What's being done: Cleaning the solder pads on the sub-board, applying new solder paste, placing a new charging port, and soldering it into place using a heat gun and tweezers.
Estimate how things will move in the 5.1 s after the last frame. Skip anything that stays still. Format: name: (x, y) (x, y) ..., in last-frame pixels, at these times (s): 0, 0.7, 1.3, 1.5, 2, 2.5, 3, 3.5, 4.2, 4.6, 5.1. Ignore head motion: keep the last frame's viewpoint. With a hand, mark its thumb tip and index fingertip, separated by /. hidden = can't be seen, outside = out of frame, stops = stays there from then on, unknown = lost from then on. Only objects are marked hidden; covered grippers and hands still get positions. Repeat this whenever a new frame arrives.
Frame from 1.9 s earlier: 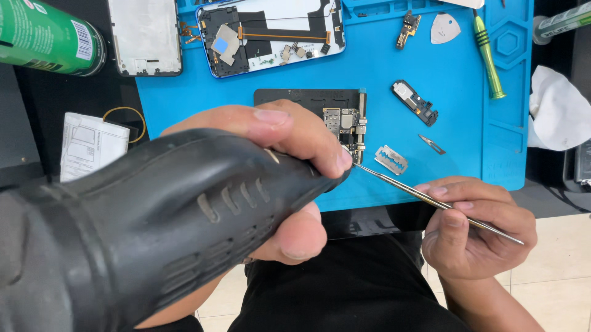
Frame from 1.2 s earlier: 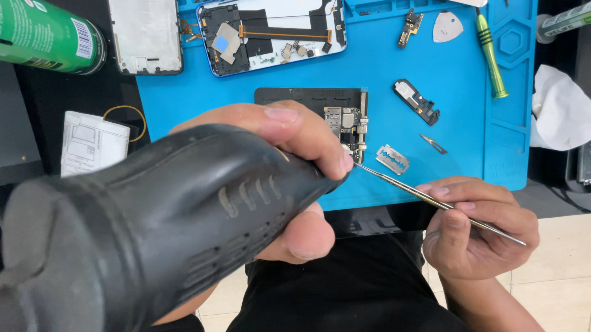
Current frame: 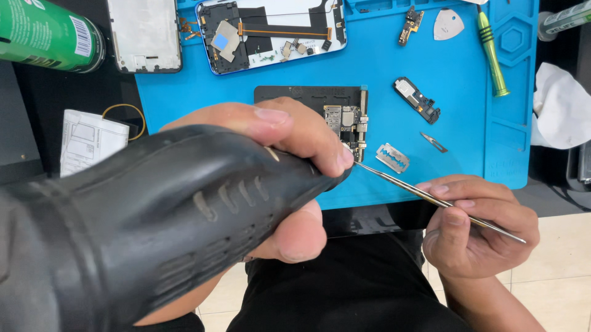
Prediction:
black heat gun: (171, 218) (147, 202) (148, 177) (175, 190) (179, 192) (195, 193) (186, 195) (186, 210) (183, 196) (180, 189) (168, 192)
left hand: (313, 246)/(287, 131) (230, 263)/(261, 131) (263, 237)/(314, 153) (300, 239)/(265, 102) (323, 220)/(322, 134) (327, 234)/(329, 164) (323, 231)/(331, 162) (324, 238)/(310, 131) (303, 251)/(278, 111) (307, 239)/(277, 105) (295, 250)/(262, 103)
right hand: (457, 213)/(466, 209) (456, 214)/(467, 211) (458, 214)/(468, 211) (456, 214)/(469, 211) (460, 213)/(471, 212) (456, 214)/(467, 213) (456, 214)/(465, 210) (454, 215)/(467, 212) (459, 215)/(468, 211) (455, 218)/(456, 200) (437, 205)/(449, 205)

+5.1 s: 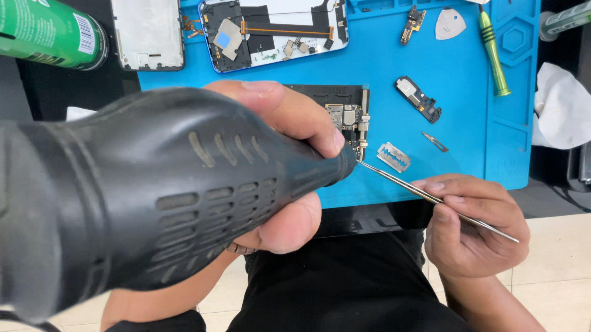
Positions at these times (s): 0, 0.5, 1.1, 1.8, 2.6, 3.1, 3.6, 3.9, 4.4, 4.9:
black heat gun: (177, 186) (213, 182) (232, 186) (210, 189) (213, 182) (213, 186) (201, 182) (200, 183) (221, 182) (200, 191)
left hand: (300, 245)/(270, 100) (318, 217)/(299, 110) (332, 229)/(337, 153) (320, 231)/(310, 112) (325, 224)/(315, 118) (330, 230)/(313, 114) (320, 225)/(295, 98) (315, 245)/(284, 102) (333, 232)/(330, 129) (322, 233)/(297, 109)

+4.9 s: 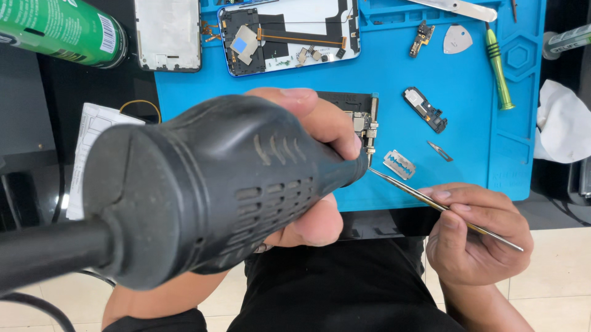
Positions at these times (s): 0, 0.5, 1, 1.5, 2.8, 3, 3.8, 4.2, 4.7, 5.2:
black heat gun: (223, 184) (235, 183) (242, 183) (231, 188) (242, 172) (232, 177) (246, 178) (233, 174) (226, 171) (225, 171)
left hand: (337, 230)/(318, 110) (344, 224)/(330, 116) (353, 236)/(345, 143) (345, 237)/(337, 137) (346, 229)/(345, 131) (338, 231)/(328, 122) (352, 232)/(351, 154) (345, 221)/(350, 145) (338, 216)/(319, 103) (341, 211)/(346, 139)

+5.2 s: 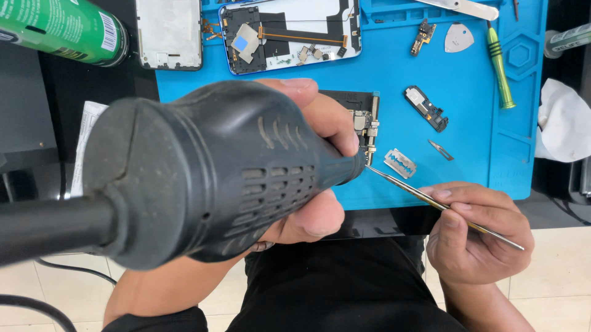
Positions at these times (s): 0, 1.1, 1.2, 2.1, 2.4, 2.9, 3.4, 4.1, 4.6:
black heat gun: (227, 171) (219, 177) (217, 176) (234, 172) (217, 172) (215, 175) (210, 176) (201, 172) (202, 172)
left hand: (343, 211)/(348, 139) (330, 228)/(307, 96) (343, 215)/(333, 136) (349, 218)/(347, 143) (328, 223)/(307, 98) (327, 225)/(302, 96) (326, 226)/(302, 93) (324, 219)/(296, 87) (324, 230)/(327, 155)
right hand: (449, 214)/(459, 210) (446, 212)/(456, 214) (448, 214)/(458, 213) (449, 214)/(460, 213) (448, 215)/(460, 212) (441, 211)/(450, 210) (442, 212)/(451, 211) (450, 214)/(459, 211) (436, 211)/(445, 210)

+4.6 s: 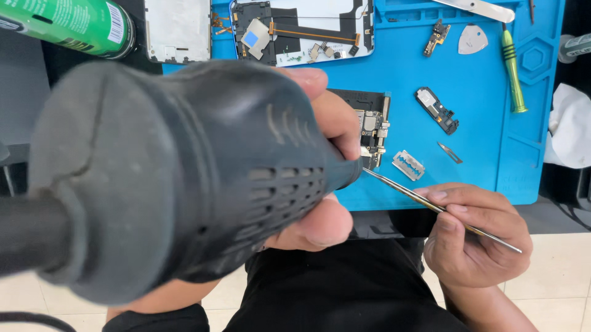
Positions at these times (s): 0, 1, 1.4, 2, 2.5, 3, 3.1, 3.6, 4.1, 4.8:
black heat gun: (212, 171) (221, 202) (231, 205) (242, 185) (242, 184) (239, 189) (251, 182) (245, 184) (235, 186) (258, 195)
left hand: (335, 233)/(341, 157) (361, 245)/(342, 171) (357, 251)/(359, 163) (356, 243)/(352, 164) (356, 235)/(339, 177) (368, 249)/(354, 164) (361, 236)/(355, 163) (358, 239)/(343, 175) (359, 238)/(345, 168) (356, 240)/(342, 181)
right hand: (445, 215)/(454, 214) (442, 228)/(449, 225) stops

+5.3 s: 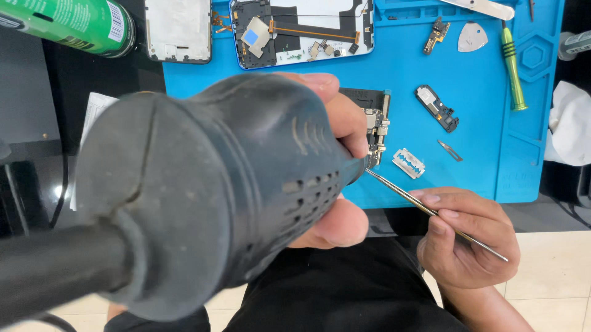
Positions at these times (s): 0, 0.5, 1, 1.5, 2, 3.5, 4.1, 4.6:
black heat gun: (231, 183) (230, 185) (231, 180) (236, 179) (253, 179) (241, 169) (253, 180) (255, 186)
left hand: (358, 226)/(347, 157) (367, 237)/(348, 160) (354, 240)/(348, 154) (364, 230)/(349, 158) (363, 236)/(347, 169) (369, 234)/(350, 161) (365, 240)/(348, 171) (360, 245)/(351, 166)

